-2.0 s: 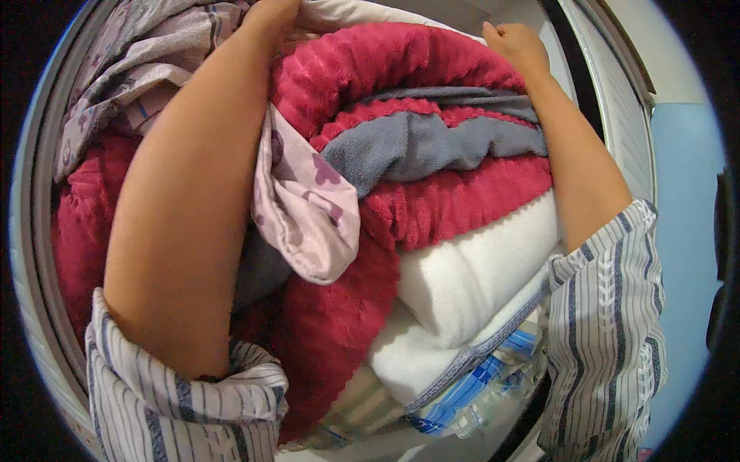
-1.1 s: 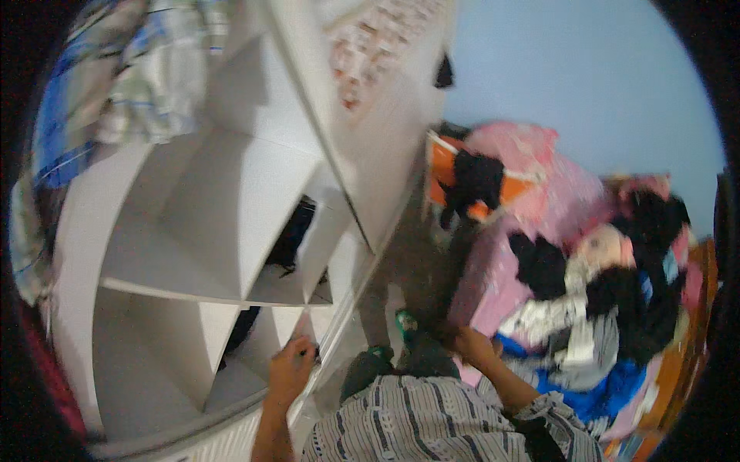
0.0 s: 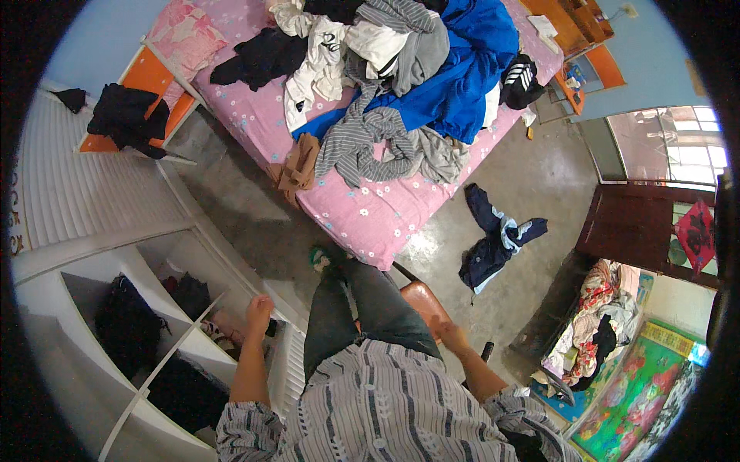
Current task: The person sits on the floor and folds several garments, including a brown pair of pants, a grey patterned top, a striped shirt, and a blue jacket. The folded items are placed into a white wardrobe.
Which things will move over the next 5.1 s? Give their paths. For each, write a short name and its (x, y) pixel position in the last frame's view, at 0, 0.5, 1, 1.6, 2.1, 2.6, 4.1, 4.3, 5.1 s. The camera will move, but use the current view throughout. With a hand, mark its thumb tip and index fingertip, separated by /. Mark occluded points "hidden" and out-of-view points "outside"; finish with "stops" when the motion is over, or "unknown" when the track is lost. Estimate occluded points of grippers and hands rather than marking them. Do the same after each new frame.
brown pants: (297, 167) (297, 167) (297, 167) (297, 168) (337, 238) (399, 267) (367, 225) (383, 231) (371, 235)
small stool with orange-brown seat: (424, 306) (389, 309) (410, 318) (399, 280) hidden hidden (400, 262) stops
left hand: (266, 300)/(270, 301) (311, 305)/(309, 302) (372, 239)/(367, 236) (309, 189)/(295, 183) (360, 240)/(353, 243) (380, 279)/(392, 274) (235, 311)/(230, 298) (229, 317)/(225, 306) (244, 305)/(242, 293)
right hand: (435, 330)/(437, 327) (448, 289)/(450, 283) (412, 313)/(403, 302) (386, 286)/(382, 275) (389, 260)/(384, 257) (407, 265)/(390, 256) (452, 175)/(447, 173) (485, 173)/(477, 168) (487, 163)/(480, 156)

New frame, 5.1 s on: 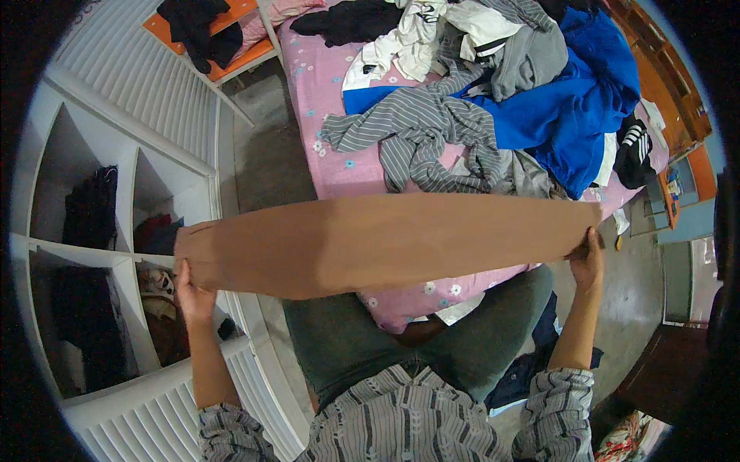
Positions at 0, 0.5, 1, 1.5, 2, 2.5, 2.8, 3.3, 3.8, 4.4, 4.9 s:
brown pants: (387, 243) (381, 247) (356, 244) (420, 245) (494, 264) (564, 349) stops
light grey top with brown collar: (523, 176) (523, 176) (523, 176) (523, 176) (523, 176) (523, 176) (543, 192) (410, 276) (449, 220) (469, 254) (451, 310)
left hand: (183, 262)/(193, 249) (199, 259)/(214, 243) (226, 239)/(243, 219) (349, 249)/(327, 241) (382, 282)/(385, 282) (380, 277)/(383, 280) (380, 278)/(385, 279) (363, 273)/(393, 270) (222, 210)/(241, 186) (377, 285)/(376, 245) (375, 364)/(384, 343)
right hand: (592, 230)/(584, 221) (546, 238)/(541, 229) (424, 304)/(425, 283) (497, 279)/(507, 271) (551, 283)/(546, 273) (569, 302)/(567, 294) (513, 219)/(527, 208) (444, 318)/(457, 285) (623, 213)/(593, 198) (545, 262)/(505, 265) (467, 397)/(464, 368)

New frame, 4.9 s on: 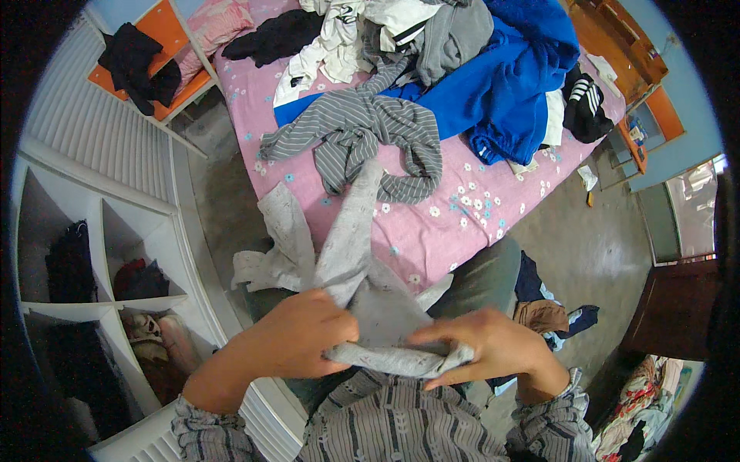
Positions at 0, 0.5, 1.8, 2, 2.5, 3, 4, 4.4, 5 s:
light grey top with brown collar: (370, 300) (323, 368) (365, 191) (365, 192) (373, 220) (383, 285) (359, 180) (359, 186) (356, 175)
left hand: (337, 365)/(339, 343) (241, 433)/(227, 405) (277, 276)/(261, 246) (340, 287)/(329, 247) (302, 347)/(306, 341) (246, 367)/(232, 349) (269, 282)/(267, 271) (275, 224)/(282, 228) (220, 222)/(226, 215)
right hand: (432, 385)/(424, 356) (513, 445)/(458, 426) (442, 277)/(450, 269) (424, 230)/(437, 226) (502, 262)/(485, 260) (620, 245)/(598, 233) (512, 236)/(509, 245) (515, 208)/(511, 215) (556, 190)/(543, 182)

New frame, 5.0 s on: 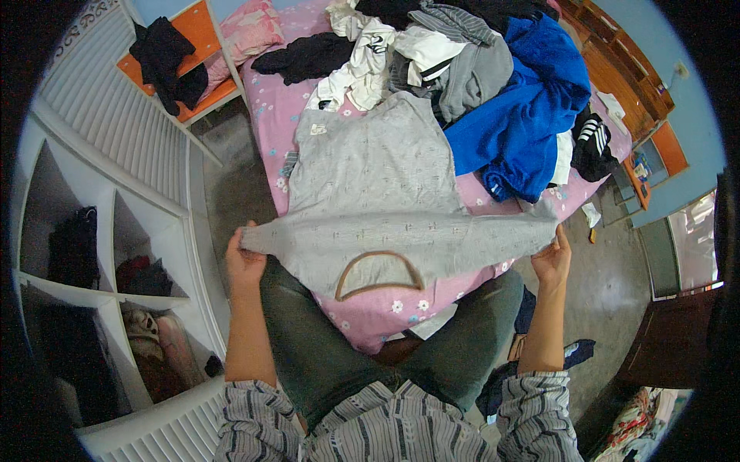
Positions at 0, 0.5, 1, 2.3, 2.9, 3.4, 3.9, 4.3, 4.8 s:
light grey top with brown collar: (376, 202) (374, 203) (370, 202) (378, 266) (374, 200) (381, 195) (401, 285) (363, 290) (413, 328)
left hand: (236, 232)/(243, 225) (182, 258)/(189, 250) (259, 209)/(258, 207) (311, 381)/(312, 367) (294, 256)/(298, 255) (289, 219)/(292, 205) (331, 332)/(337, 319) (324, 331)/(343, 323) (374, 379)/(383, 352)
right hand: (560, 227)/(549, 219) (566, 235)/(562, 224) (404, 287)/(403, 267) (461, 380)/(457, 388) (475, 240)/(470, 237) (485, 210)/(476, 203) (481, 302)/(480, 291) (369, 355)/(371, 326) (437, 331)/(409, 331)

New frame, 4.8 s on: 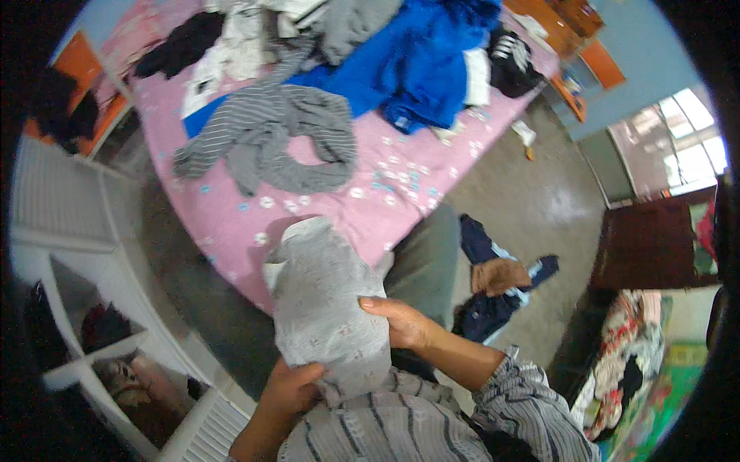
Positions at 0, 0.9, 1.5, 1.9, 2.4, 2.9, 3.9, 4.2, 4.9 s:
light grey top with brown collar: (330, 306) (491, 283) stops
grey striped pants: (272, 133) (272, 133) (269, 215) (278, 259) (299, 313) (266, 221) (164, 215) (171, 222) (227, 245)
left hand: (315, 365)/(318, 332) (295, 300)/(307, 294) (279, 268)/(301, 261) (256, 246)/(277, 239) (245, 349)/(262, 336) (259, 301)/(235, 268) (104, 244)/(108, 224) (100, 297)/(110, 276) (124, 350)/(133, 334)
right hand: (366, 297)/(340, 302) (379, 222)/(381, 196) (340, 365)/(331, 361) (330, 383)/(328, 388) (265, 201)/(264, 202) (429, 181)/(429, 175) (319, 97)/(330, 49) (319, 293)/(298, 269) (433, 168)/(435, 165)

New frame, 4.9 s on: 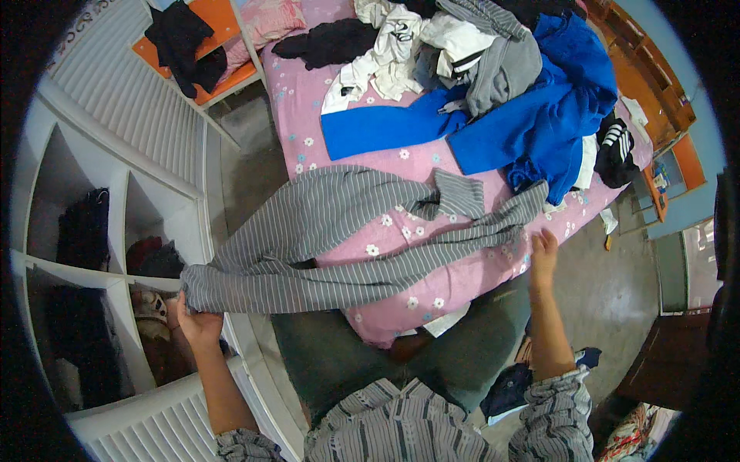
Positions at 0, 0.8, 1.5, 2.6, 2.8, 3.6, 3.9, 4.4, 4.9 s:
grey striped pants: (324, 243) (314, 283) (368, 272) (379, 237) (375, 222) (369, 236) (377, 224) (357, 225) (417, 190)
left hand: (180, 291)/(195, 282) (174, 343)/(185, 330) (211, 347)/(218, 339) (287, 200)/(282, 198) (311, 149)/(305, 144) (271, 313)/(264, 304) (269, 313)/(290, 318) (226, 285)/(242, 278) (201, 175)/(219, 169)
right hand: (532, 237)/(533, 234) (479, 202)/(489, 202) (562, 183)/(557, 178) (577, 133)/(576, 135) (592, 143)/(593, 149) (535, 268)/(541, 254) (540, 257)/(558, 253) (556, 268)/(549, 268) (619, 173)/(610, 166)

